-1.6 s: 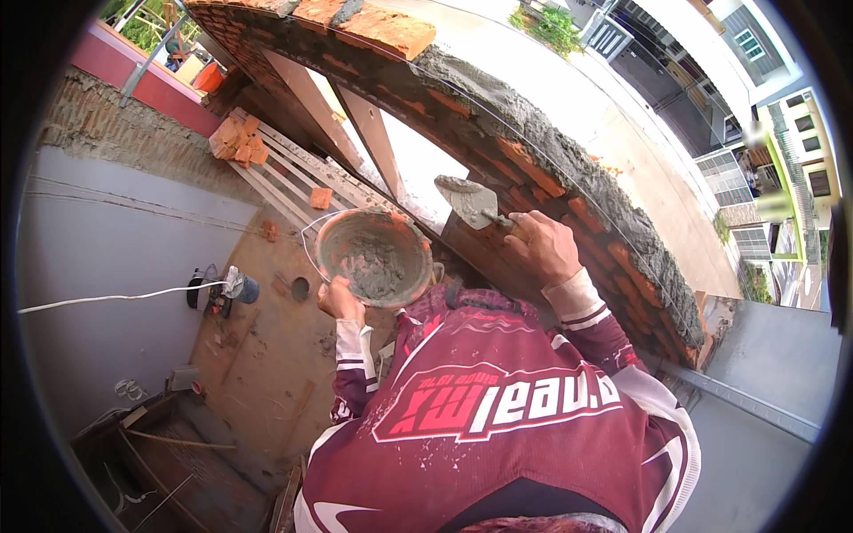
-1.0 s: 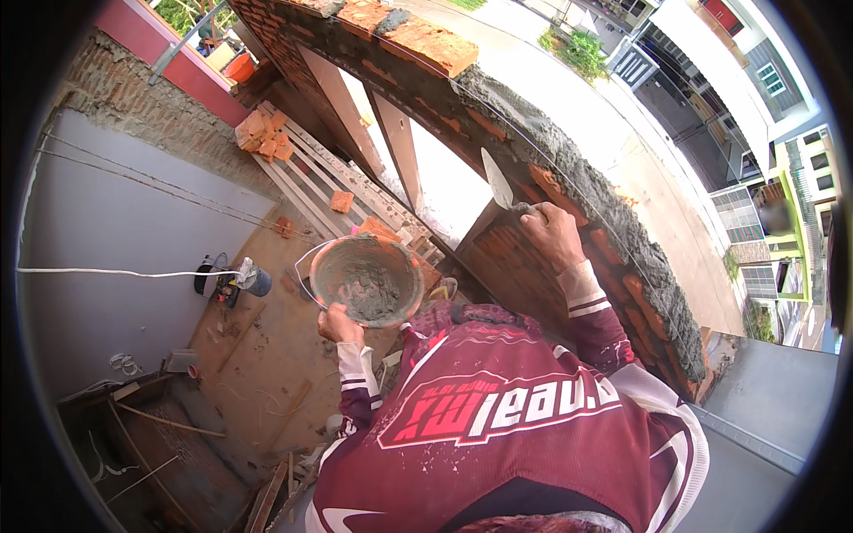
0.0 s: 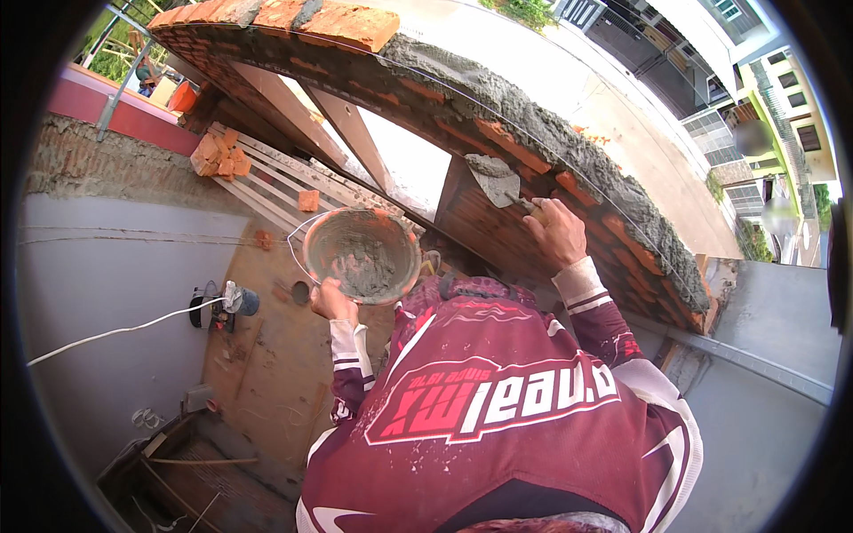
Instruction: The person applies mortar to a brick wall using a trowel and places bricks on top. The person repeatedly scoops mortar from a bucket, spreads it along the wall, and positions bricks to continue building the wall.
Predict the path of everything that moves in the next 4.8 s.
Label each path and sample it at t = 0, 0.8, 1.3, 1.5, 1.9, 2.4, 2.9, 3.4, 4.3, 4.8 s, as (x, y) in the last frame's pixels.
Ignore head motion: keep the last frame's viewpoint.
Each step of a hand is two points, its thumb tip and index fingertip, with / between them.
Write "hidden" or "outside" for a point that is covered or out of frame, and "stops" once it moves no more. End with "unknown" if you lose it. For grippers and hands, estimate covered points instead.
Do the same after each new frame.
orange mortar bucket: (361, 256) (404, 225) (408, 213) (410, 203) (390, 200) (382, 199) (385, 209) (377, 217) (333, 274) (330, 283)
wooden-handled trowel: (497, 183) (471, 228) (449, 190) (426, 239) (447, 180) (417, 195) (383, 213) (396, 240) (271, 194) (347, 195)
left hand: (331, 281)/(314, 270) (372, 240)/(369, 227) (397, 223)/(396, 223) (398, 231)/(395, 235) (396, 223)/(395, 230) (365, 223)/(365, 231) (345, 234)/(345, 230) (353, 237)/(348, 219) (318, 308)/(304, 300) (316, 309)/(302, 300)
right hand: (526, 221)/(534, 204) (513, 244)/(521, 239) (461, 223)/(465, 215) (444, 253)/(448, 248) (466, 208)/(464, 195) (458, 218)/(457, 203) (434, 238)/(430, 226) (410, 253)/(425, 242) (316, 184)/(324, 173) (383, 192)/(397, 186)

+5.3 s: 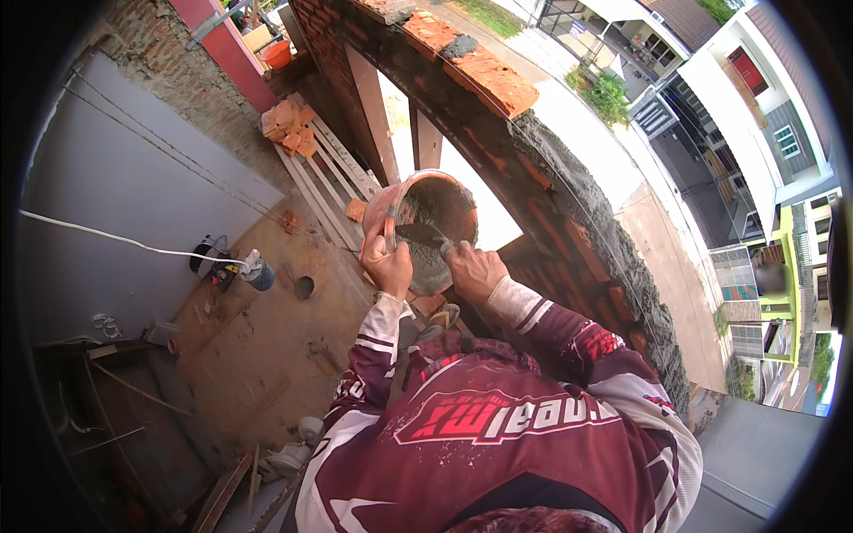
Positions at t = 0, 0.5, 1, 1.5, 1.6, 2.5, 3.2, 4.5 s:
orange mortar bucket: (421, 229) (438, 233) (450, 242) (449, 232) (453, 238) (365, 319) (452, 237) (481, 258)
wooden-handled trowel: (426, 236) (431, 242) (434, 271) (480, 241) (450, 281) (432, 133) (452, 236) (470, 294)
left hand: (397, 244)/(395, 245) (394, 249)/(394, 234) (409, 256)/(411, 253) (423, 251)/(419, 257) (421, 253)/(418, 257) (337, 343)/(333, 337) (411, 250)/(409, 227) (453, 285)/(451, 287)
right hand: (459, 259)/(462, 248) (469, 275)/(463, 265) (471, 294)/(472, 297) (497, 274)/(504, 270) (471, 287)/(481, 284) (456, 169)/(459, 179) (476, 270)/(480, 260) (486, 305)/(490, 302)

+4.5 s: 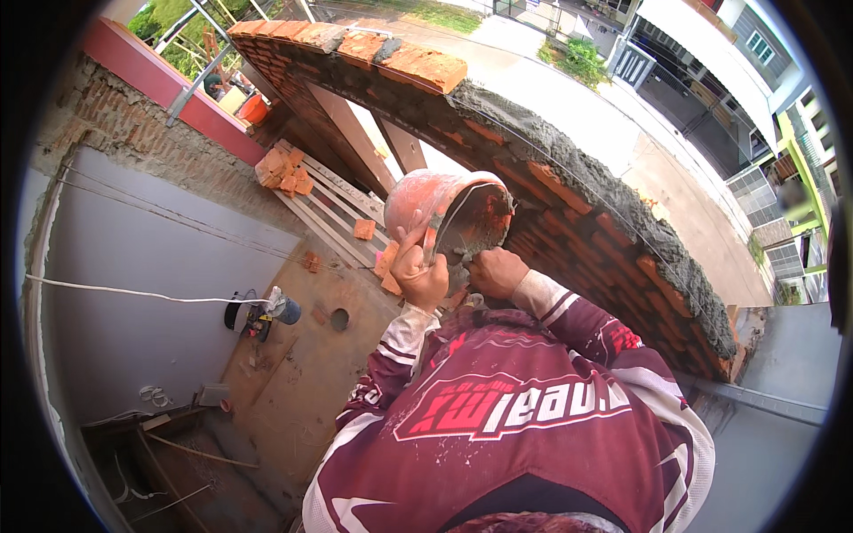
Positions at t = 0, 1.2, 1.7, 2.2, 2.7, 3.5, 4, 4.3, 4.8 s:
orange mortar bucket: (449, 221) (427, 209) (426, 241) (376, 300) (376, 290) (386, 275) (388, 282) (386, 291) (372, 304)
wooden-handled trowel: (460, 264) (488, 208) (421, 249) (384, 219) (439, 166) (467, 144) (418, 189) (382, 146) (404, 143)
left hand: (430, 253)/(429, 255) (407, 233)/(402, 244) (390, 257)/(384, 244) (353, 324)/(347, 319) (350, 313)/(347, 309) (357, 296)/(353, 289) (361, 302)/(358, 295) (359, 312)/(356, 307) (348, 329)/(344, 328)
right hand: (478, 270)/(483, 267) (500, 244)/(510, 241) (463, 261)/(475, 272) (434, 217)/(443, 223) (472, 189)/(479, 179) (491, 180)/(501, 163) (466, 202)/(465, 185) (424, 152)/(428, 155) (424, 158)/(434, 155)

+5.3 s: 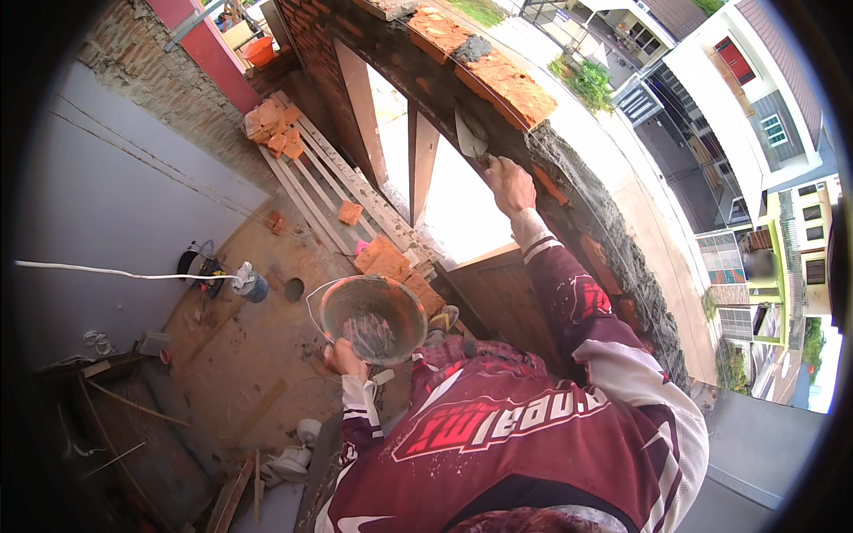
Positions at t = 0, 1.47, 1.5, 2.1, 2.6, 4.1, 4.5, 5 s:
orange mortar bucket: (373, 320) (371, 351) (371, 346) (371, 350) (378, 321) (370, 326) (375, 322) (385, 306)
wooden-handled trowel: (472, 137) (427, 133) (421, 130) (431, 113) (475, 132) (459, 155) (478, 137) (470, 245)
left hand: (345, 342)/(339, 335) (348, 374)/(342, 367) (347, 370)/(340, 363) (346, 374)/(331, 363) (351, 345)/(340, 331) (339, 351)/(337, 348) (342, 344)/(339, 342) (353, 327)/(348, 319)
right hand: (489, 170)/(497, 164) (453, 158)/(459, 153) (447, 158)/(455, 152) (449, 140)/(456, 132) (490, 177)/(499, 165) (485, 192)/(491, 180) (495, 176)/(505, 165) (518, 280)/(518, 256)

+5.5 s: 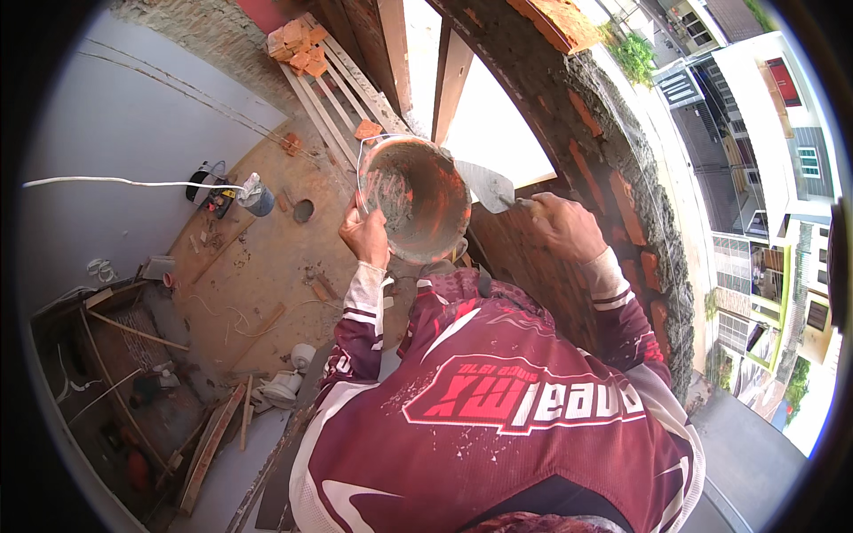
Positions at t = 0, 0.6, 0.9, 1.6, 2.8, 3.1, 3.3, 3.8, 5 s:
orange mortar bucket: (414, 199) (449, 203) (451, 228) (402, 302) hidden hidden hidden hidden hidden
wooden-handled trowel: (489, 188) (482, 174) (488, 232) (484, 220) (455, 254) (469, 201) (548, 141) (503, 98) (500, 224)
left hand: (377, 214)/(366, 191) (453, 228)/(456, 221) (452, 246)/(454, 242) (408, 317)/(411, 326) (400, 298)/(419, 308) (377, 293)/(389, 303) (370, 303)/(381, 314) (368, 284)/(377, 296) (384, 273)/(386, 285)
right hand: (540, 217)/(538, 205) (497, 216)/(500, 194) (485, 270)/(490, 273) (518, 258)/(514, 255) (508, 303)/(506, 283) (527, 235)/(526, 240) (571, 190)/(571, 188) (522, 133)/(528, 127) (560, 260)/(552, 243)

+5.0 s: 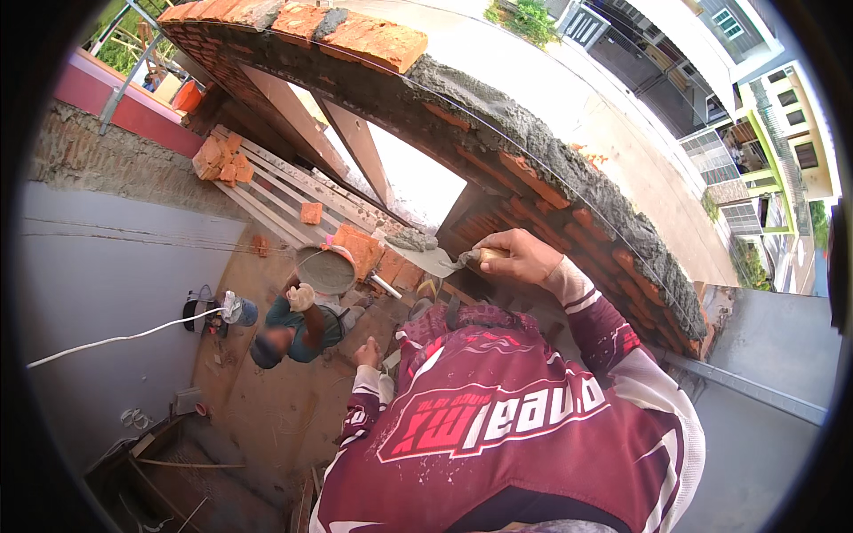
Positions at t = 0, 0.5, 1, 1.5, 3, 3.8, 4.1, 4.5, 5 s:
wooden-handled trowel: (426, 255) (473, 196) (482, 182) (522, 208) (405, 273) (359, 269) stops
white-handled hammer: (386, 286) (386, 286) (386, 286) (386, 286) (386, 286) (386, 286) (387, 287) (394, 288) (384, 226)
left hand: (370, 335)/(377, 344) (365, 328)/(371, 337) (364, 318)/(368, 328) (365, 319)/(368, 331) (434, 336)/(416, 341) (487, 323)/(484, 322) (519, 308)/(515, 304) (514, 311)/(510, 299) (509, 307)/(508, 300)
right hand: (484, 265)/(475, 251) (505, 236)/(506, 224) (488, 215)/(499, 197) (528, 242)/(540, 225) (413, 288)/(417, 279) (429, 299)/(432, 293) (394, 308)/(396, 292) (410, 300)/(408, 295) (392, 238)/(395, 232)

